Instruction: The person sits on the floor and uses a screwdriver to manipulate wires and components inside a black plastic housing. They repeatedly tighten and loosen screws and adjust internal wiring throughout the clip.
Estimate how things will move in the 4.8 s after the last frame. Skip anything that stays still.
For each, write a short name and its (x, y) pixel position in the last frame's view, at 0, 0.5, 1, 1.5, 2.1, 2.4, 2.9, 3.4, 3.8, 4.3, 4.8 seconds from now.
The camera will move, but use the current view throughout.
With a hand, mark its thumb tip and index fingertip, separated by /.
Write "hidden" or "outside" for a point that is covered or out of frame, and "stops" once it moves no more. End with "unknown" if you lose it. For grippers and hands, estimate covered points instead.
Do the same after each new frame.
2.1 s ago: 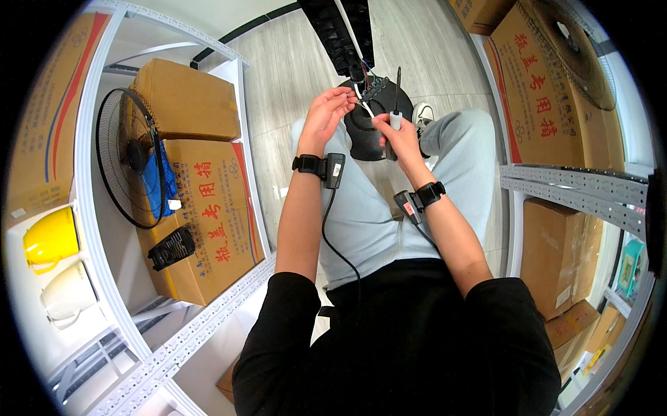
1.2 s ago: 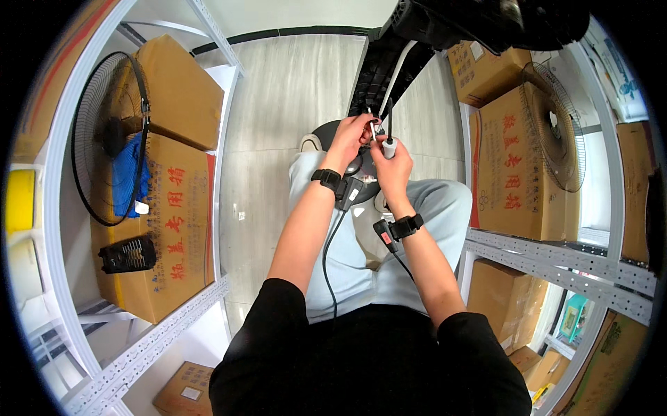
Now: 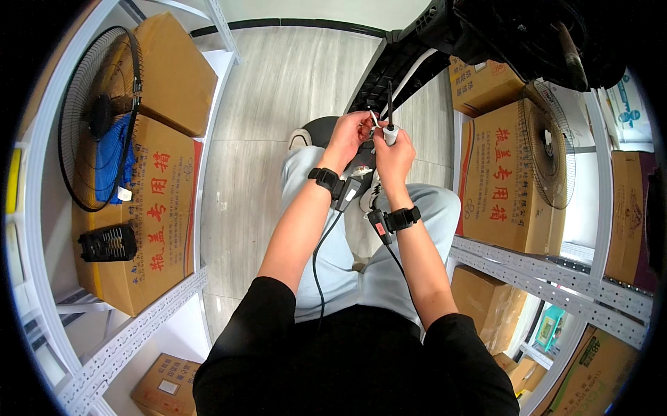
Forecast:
gray and white screwdriver: (390, 131) (385, 128) (393, 137) (385, 182) (379, 169) (377, 168) (380, 166) (382, 162) (382, 162) (386, 164) (389, 163)
right hand: (378, 132)/(382, 126) (373, 130)/(377, 125) (375, 133)/(378, 131) (378, 193)/(388, 178) (375, 184)/(385, 169) (373, 181)/(382, 167) (376, 179)/(390, 161) (378, 176)/(392, 164) (379, 173)/(387, 164) (384, 174)/(391, 164) (387, 174)/(393, 164)

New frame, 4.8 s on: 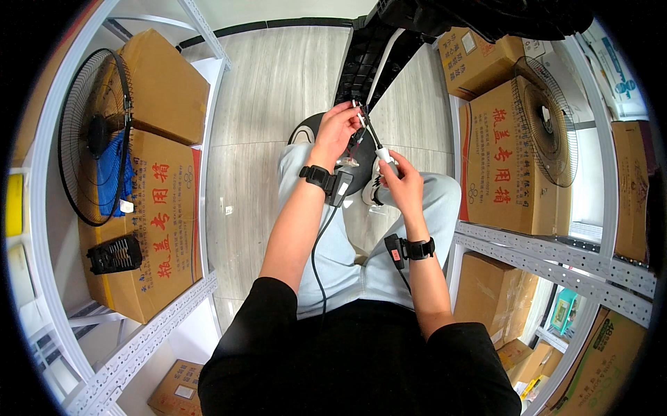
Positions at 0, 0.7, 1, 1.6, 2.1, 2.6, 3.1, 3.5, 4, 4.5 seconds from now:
gray and white screwdriver: (382, 153) (379, 151) (381, 150) (383, 144) (389, 137) (393, 135) (385, 141) (387, 143) stops
white sleeved wire: (360, 115) (351, 120) (347, 121) (347, 119) (348, 112) (348, 113) (348, 108) hidden hidden hidden
right hand: (382, 163)/(388, 153) (378, 160)/(383, 151) (379, 159)/(385, 149) (382, 155)/(389, 143) (388, 148)/(395, 134) (396, 147)/(400, 132) (386, 151)/(392, 136) (386, 152)/(393, 137) (383, 156)/(389, 143) (382, 157)/(390, 143)

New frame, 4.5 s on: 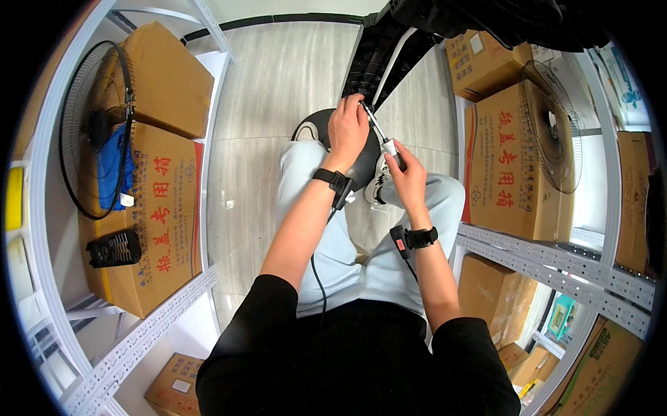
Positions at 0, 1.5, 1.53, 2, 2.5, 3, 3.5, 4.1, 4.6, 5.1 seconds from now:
gray and white screwdriver: (389, 146) (370, 151) stops
right hand: (387, 156)/(395, 142) (379, 155)/(365, 154) (379, 155)/(365, 153) (383, 151)/(365, 150) (382, 154)/(370, 156) (378, 156)/(368, 157) (377, 157)/(366, 159) (383, 158)/(369, 159) (380, 157)/(368, 158) (384, 157)/(363, 161)

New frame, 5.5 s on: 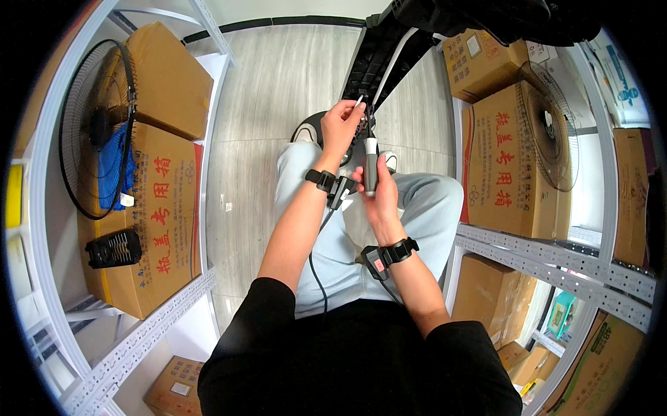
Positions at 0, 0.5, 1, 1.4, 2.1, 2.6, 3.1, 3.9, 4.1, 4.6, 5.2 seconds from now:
gray and white screwdriver: (371, 147) (371, 146) (371, 145) (373, 147) (369, 144) (370, 145) (371, 145) (382, 159) (393, 164) stops
left hand: (362, 105)/(359, 105) (359, 104)/(361, 102) (358, 103)/(357, 99) (359, 103)/(358, 99) (357, 103)/(357, 99) (358, 105)/(357, 100) (357, 105)/(356, 100) (358, 110)/(352, 110) (358, 112)/(350, 110) (312, 100)/(306, 95) (123, 235)/(125, 247)
right hand: (379, 157)/(366, 160) (381, 157)/(368, 159) (382, 155)/(367, 157) (377, 156)/(371, 156) (384, 155)/(367, 154) (379, 155)/(366, 155) (373, 155)/(369, 154) (389, 168)/(378, 165) (400, 175)/(389, 171) (402, 183)/(392, 175) (392, 172)/(388, 171)

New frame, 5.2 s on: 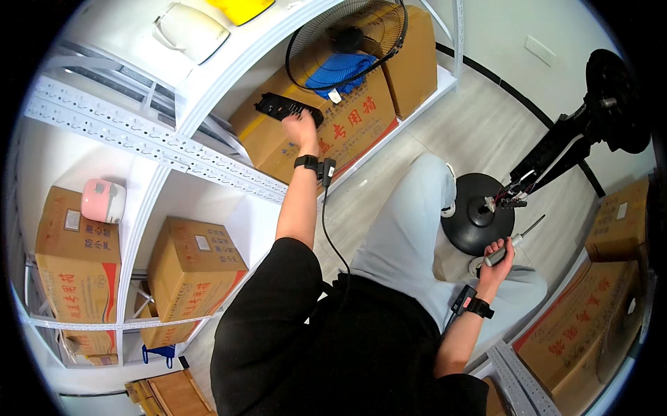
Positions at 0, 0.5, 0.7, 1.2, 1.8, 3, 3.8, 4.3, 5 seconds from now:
gray and white screwdriver: (515, 240) (514, 244) (514, 243) (502, 232) (509, 209) (494, 231) (486, 210) (510, 206) (506, 168)
black plastic control panel cover: (289, 110) (285, 109) (287, 109) (346, 78) (485, 144) (463, 163) (458, 160) (456, 163) (481, 182)
round white timer switch: (490, 204) (490, 204) (490, 204) (490, 204) (490, 204) (490, 204) (492, 199) (494, 195) (481, 171)
left hand: (306, 111)/(297, 119) (296, 118)/(303, 120) (300, 116)/(307, 118) (357, 104)/(360, 105) (474, 183)/(474, 180) (446, 132)/(465, 141) (442, 134)/(459, 141) (441, 134)/(460, 142) (474, 156)/(486, 160)
right hand: (510, 240)/(508, 238) (508, 241)/(506, 241) (506, 240)/(506, 239) (487, 231)/(491, 231) (496, 202)/(504, 189) (491, 237)/(493, 231) (484, 217)/(486, 209) (496, 201)/(505, 202) (488, 167)/(499, 173)

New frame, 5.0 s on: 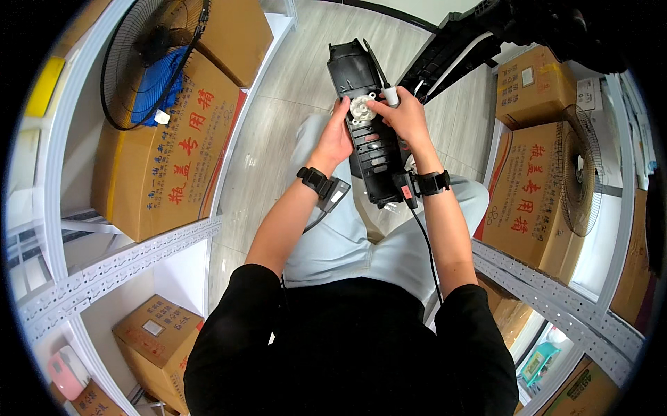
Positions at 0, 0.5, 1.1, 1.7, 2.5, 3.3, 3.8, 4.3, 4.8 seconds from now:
gray and white screwdriver: (390, 94) (390, 98) (391, 104) (397, 111) (401, 120) (396, 110) (394, 108) (396, 108) (393, 113)
left hand: (346, 97)/(361, 94) (362, 104)/(361, 97) (367, 111)/(361, 95) (369, 109)/(365, 98) (366, 104)/(362, 98) (366, 105)/(363, 98) (368, 106)/(364, 100) (369, 107)/(361, 98) (366, 105)/(338, 80)
right hand: (369, 102)/(383, 101) (375, 104)/(391, 101) (375, 112)/(385, 101) (386, 117)/(395, 104) (404, 150)/(407, 126) (403, 134)/(408, 119) stops

